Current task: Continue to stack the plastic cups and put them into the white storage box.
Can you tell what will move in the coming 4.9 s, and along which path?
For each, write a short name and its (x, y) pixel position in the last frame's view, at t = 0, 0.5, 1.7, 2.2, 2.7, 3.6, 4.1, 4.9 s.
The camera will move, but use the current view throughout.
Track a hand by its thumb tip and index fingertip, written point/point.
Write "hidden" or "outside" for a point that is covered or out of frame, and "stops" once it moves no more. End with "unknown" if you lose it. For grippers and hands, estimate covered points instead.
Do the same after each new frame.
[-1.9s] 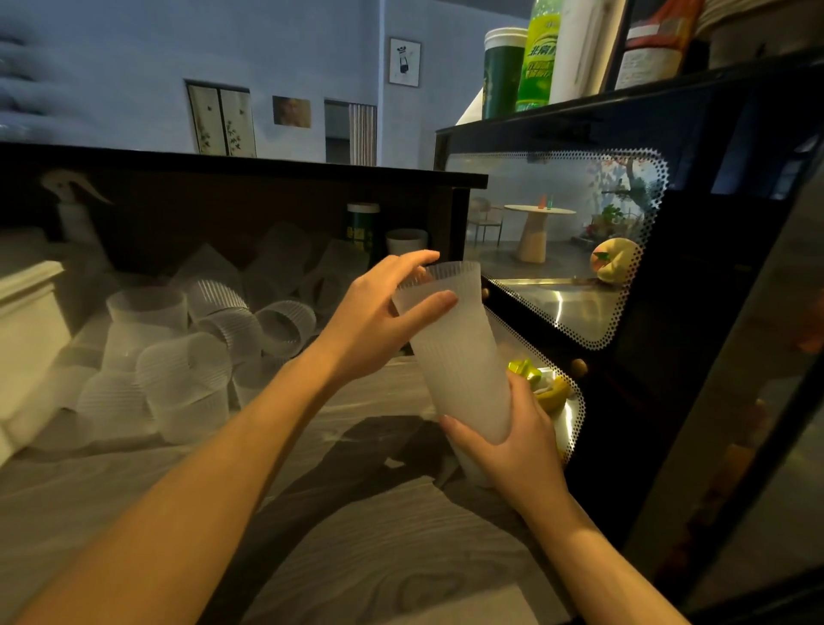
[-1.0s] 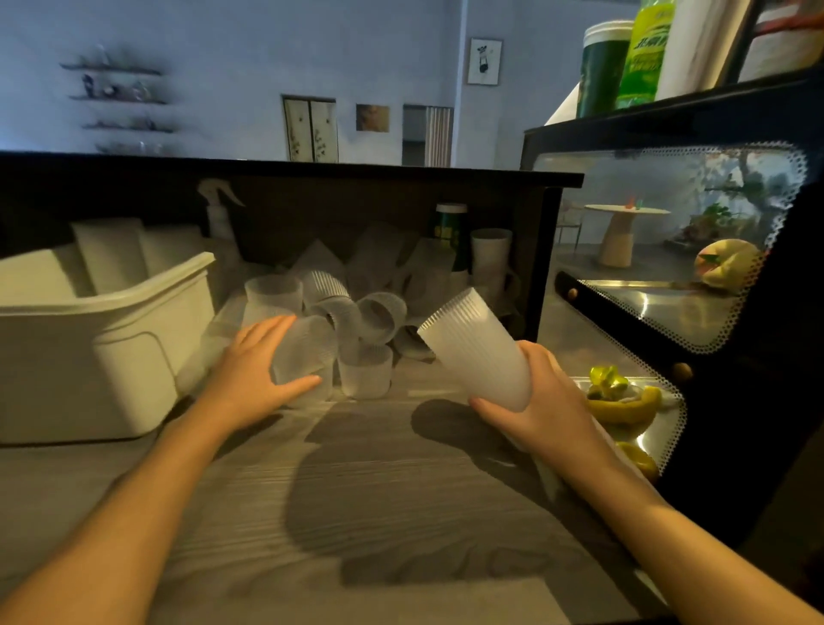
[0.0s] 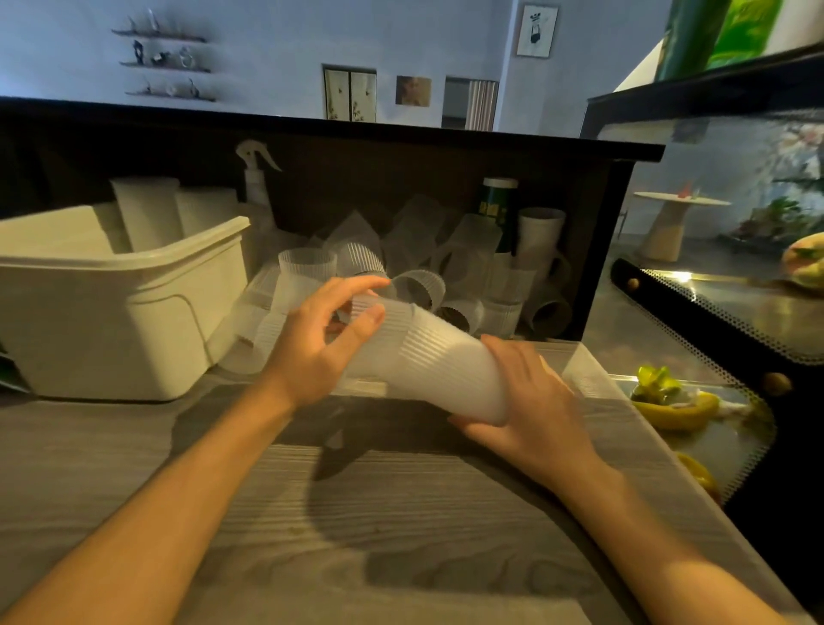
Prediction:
tall stack of ribbed plastic cups: (451, 366) (442, 360) (442, 346) (435, 349) (446, 333) (457, 330) (458, 330) (443, 340)
ribbed clear plastic cup: (306, 272) (306, 272) (304, 254) (319, 216) (375, 249) hidden hidden hidden
ribbed clear plastic cup: (284, 345) (284, 345) (284, 345) (284, 345) (284, 345) (284, 345) (284, 345) (276, 294)
left hand: (378, 307)/(389, 280) (352, 288)/(358, 264) (325, 261)/(278, 229) (335, 228)/(281, 198) (390, 271)/(339, 236) (431, 316)/(413, 255) (321, 289)/(315, 262) (291, 299)/(261, 273)
right hand: (452, 424)/(480, 338) (448, 422)/(481, 337) (444, 404)/(479, 328) (434, 409)/(474, 331) (433, 401)/(478, 329) (449, 399)/(496, 329) (453, 397)/(499, 328) (444, 408)/(484, 332)

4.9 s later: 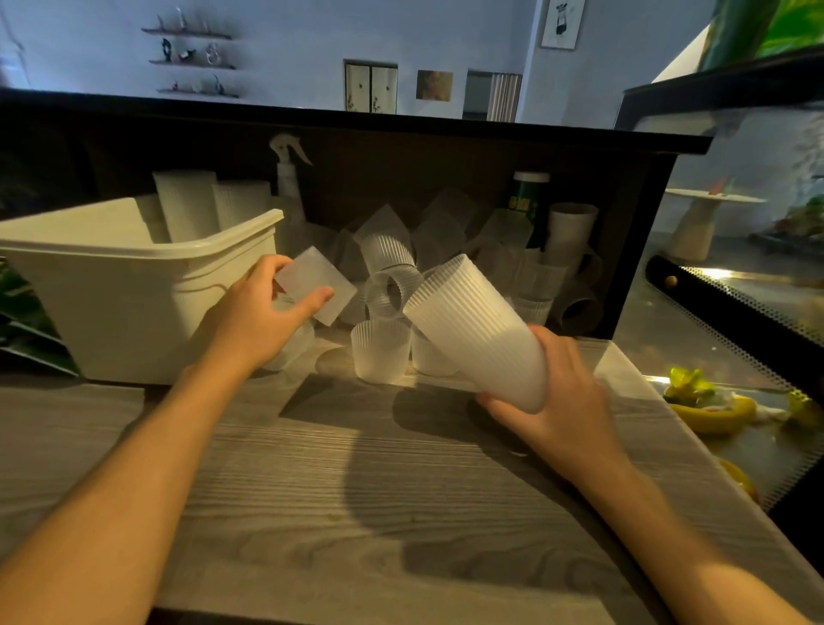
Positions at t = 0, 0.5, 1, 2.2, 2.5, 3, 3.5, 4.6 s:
tall stack of ribbed plastic cups: (479, 334) (465, 351) (450, 359) (454, 351) (459, 347) (475, 334) (487, 326) (471, 344)
ribbed clear plastic cup: (315, 285) (378, 304) hidden hidden hidden hidden hidden hidden
ribbed clear plastic cup: (291, 345) (291, 345) (291, 345) (340, 289) (373, 272) hidden hidden hidden
ribbed clear plastic cup: (381, 350) (381, 350) (381, 350) (381, 350) (381, 350) (381, 350) (381, 350) (398, 284)
left hand: (328, 290)/(298, 264) (376, 278)/(373, 244) (389, 271)/(410, 254) (340, 257)/(330, 250) (372, 256)/(364, 241) (420, 299)/(414, 253) (394, 310)/(357, 277) (392, 275)/(384, 257)
right hand: (480, 401)/(521, 326) (470, 418)/(505, 333) (470, 425)/(500, 338) (470, 421)/(504, 336) (471, 416)/(508, 334) (478, 406)/(521, 332) (487, 397)/(538, 328) (483, 415)/(523, 337)

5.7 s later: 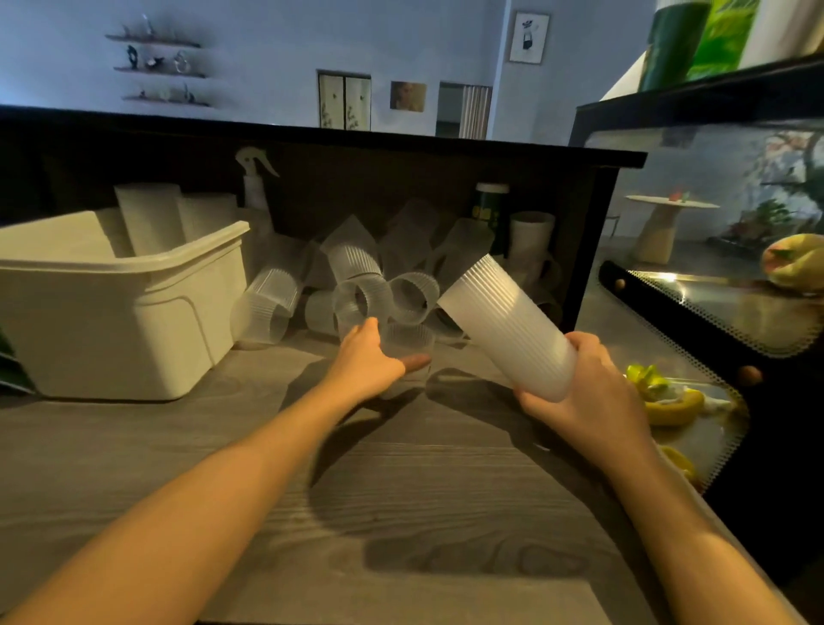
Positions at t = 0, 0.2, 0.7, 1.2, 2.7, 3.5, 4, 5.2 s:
tall stack of ribbed plastic cups: (510, 327) (502, 331) (491, 341) (479, 340) (467, 320) (411, 333) (367, 334) (65, 110)
ribbed clear plastic cup: (407, 343) (408, 341) (394, 283) (427, 301) hidden hidden hidden hidden
ribbed clear plastic cup: (362, 303) (362, 303) (362, 303) (362, 303) (361, 295) (278, 301) (204, 303) hidden
left hand: (430, 356)/(379, 316) (432, 347)/(384, 321) (382, 262)/(385, 261) (421, 281)/(421, 274) (375, 299)/(332, 271) (297, 303)/(263, 267) (230, 295)/(197, 263) outside
right hand: (513, 394)/(560, 342) (502, 392)/(555, 329) (500, 400)/(537, 344) (487, 405)/(524, 339) (463, 379)/(504, 327) (393, 365)/(433, 325) (353, 390)/(393, 323) (93, 209)/(124, 115)

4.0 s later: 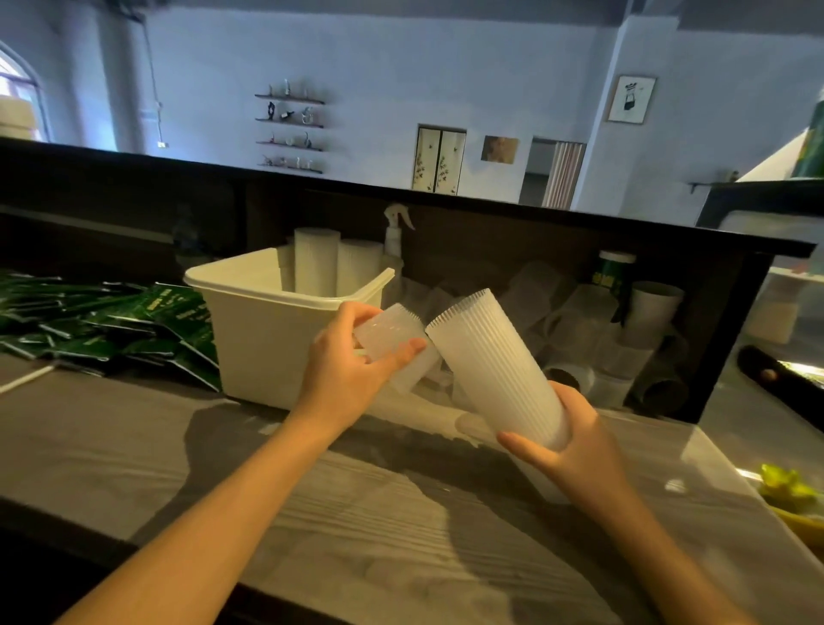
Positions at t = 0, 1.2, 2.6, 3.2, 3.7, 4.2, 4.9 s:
tall stack of ribbed plastic cups: (500, 387) (308, 182) (295, 270) (292, 267) (293, 255) stops
ribbed clear plastic cup: hidden hidden hidden hidden (480, 364) (480, 364) (532, 344)
ribbed clear plastic cup: hidden hidden hidden hidden (476, 394) (476, 394) (494, 380)
left hand: (421, 343)/(385, 309) (183, 114)/(260, 127) (275, 214)/(278, 213) (282, 209)/(268, 198) (387, 225)/(390, 223) (455, 369)/(443, 357) (516, 396)/(474, 368)
right hand: (501, 442)/(532, 382) (322, 260)/(352, 191) (281, 265)/(306, 252) (301, 249)/(326, 236) (444, 266)/(454, 256) (463, 362)/(512, 354) (521, 341)/(540, 343)

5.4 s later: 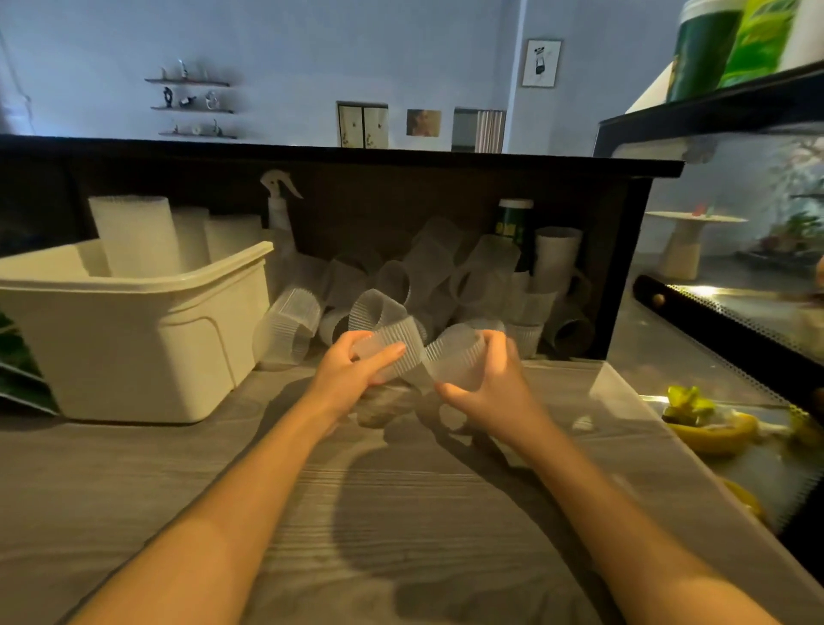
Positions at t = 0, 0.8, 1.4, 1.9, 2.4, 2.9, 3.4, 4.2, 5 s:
ribbed clear plastic cup: (457, 357) (461, 360) (476, 354) (475, 356) (463, 368) (506, 350) (534, 361) (518, 374) (504, 367)
ribbed clear plastic cup: (391, 350) (441, 369) hidden hidden hidden hidden hidden hidden hidden
ribbed clear plastic cup: (375, 313) (375, 313) (387, 339) (399, 322) (445, 350) hidden hidden hidden hidden
ribbed clear plastic cup: hidden hidden hidden hidden hidden (459, 352) (468, 357) (485, 343) hidden
left hand: (406, 345)/(383, 336) (462, 368)/(440, 337) (390, 362)/(366, 313) (382, 304)/(376, 295) (434, 327)/(435, 310) (460, 349)/(438, 321) (457, 320)/(427, 355) (507, 352)/(473, 311) (471, 334)/(445, 306)
right hand: (432, 380)/(470, 330) (423, 394)/(463, 343) (454, 376)/(496, 327) (450, 386)/(491, 323) (439, 398)/(465, 327) (489, 378)/(521, 322) (510, 386)/(548, 335) (498, 409)/(528, 335) (486, 402)/(521, 339)

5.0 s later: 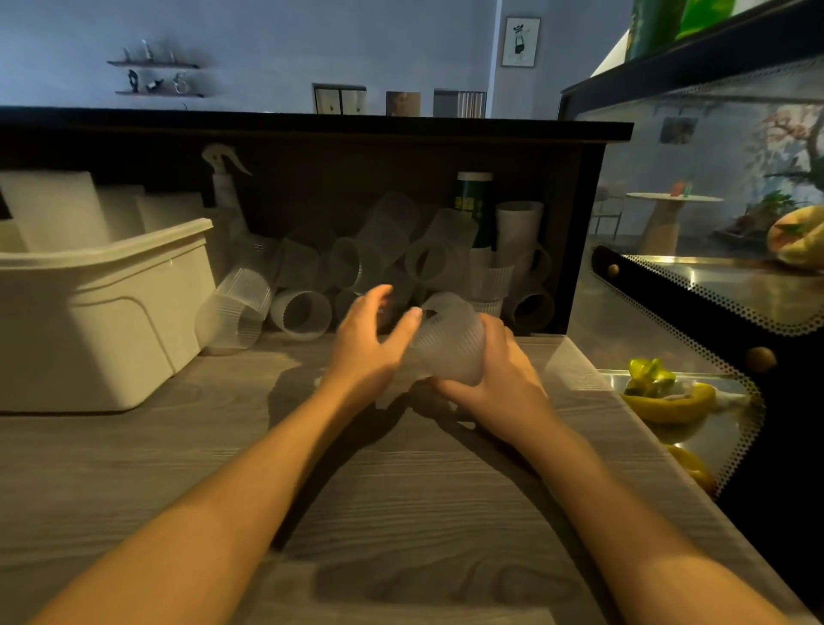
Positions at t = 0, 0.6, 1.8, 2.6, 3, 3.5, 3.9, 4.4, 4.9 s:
ribbed clear plastic cup: (449, 340) (414, 341) (416, 354) (391, 362) (386, 370) (383, 377) (373, 383) (383, 371) (494, 328)
ribbed clear plastic cup: (245, 292) (247, 287) (363, 340) hidden hidden hidden hidden hidden hidden
ribbed clear plastic cup: (228, 323) hidden (195, 365) (183, 429) (177, 465) (232, 415) (303, 378) hidden hidden
left hand: (415, 307)/(392, 281) (271, 287)/(233, 259) (377, 325)/(360, 304) (343, 359)/(341, 315) (229, 514)/(235, 380) (274, 387)/(243, 366) (334, 357)/(318, 328) (384, 298)/(390, 279) (447, 270)/(424, 268)
right hand: (431, 377)/(468, 312) (395, 376)/(427, 304) (400, 392)/(417, 317) (382, 405)/(398, 320) (377, 416)/(394, 322) (378, 425)/(391, 327) (367, 427)/(370, 329) (366, 414)/(383, 314) (476, 358)/(518, 314)

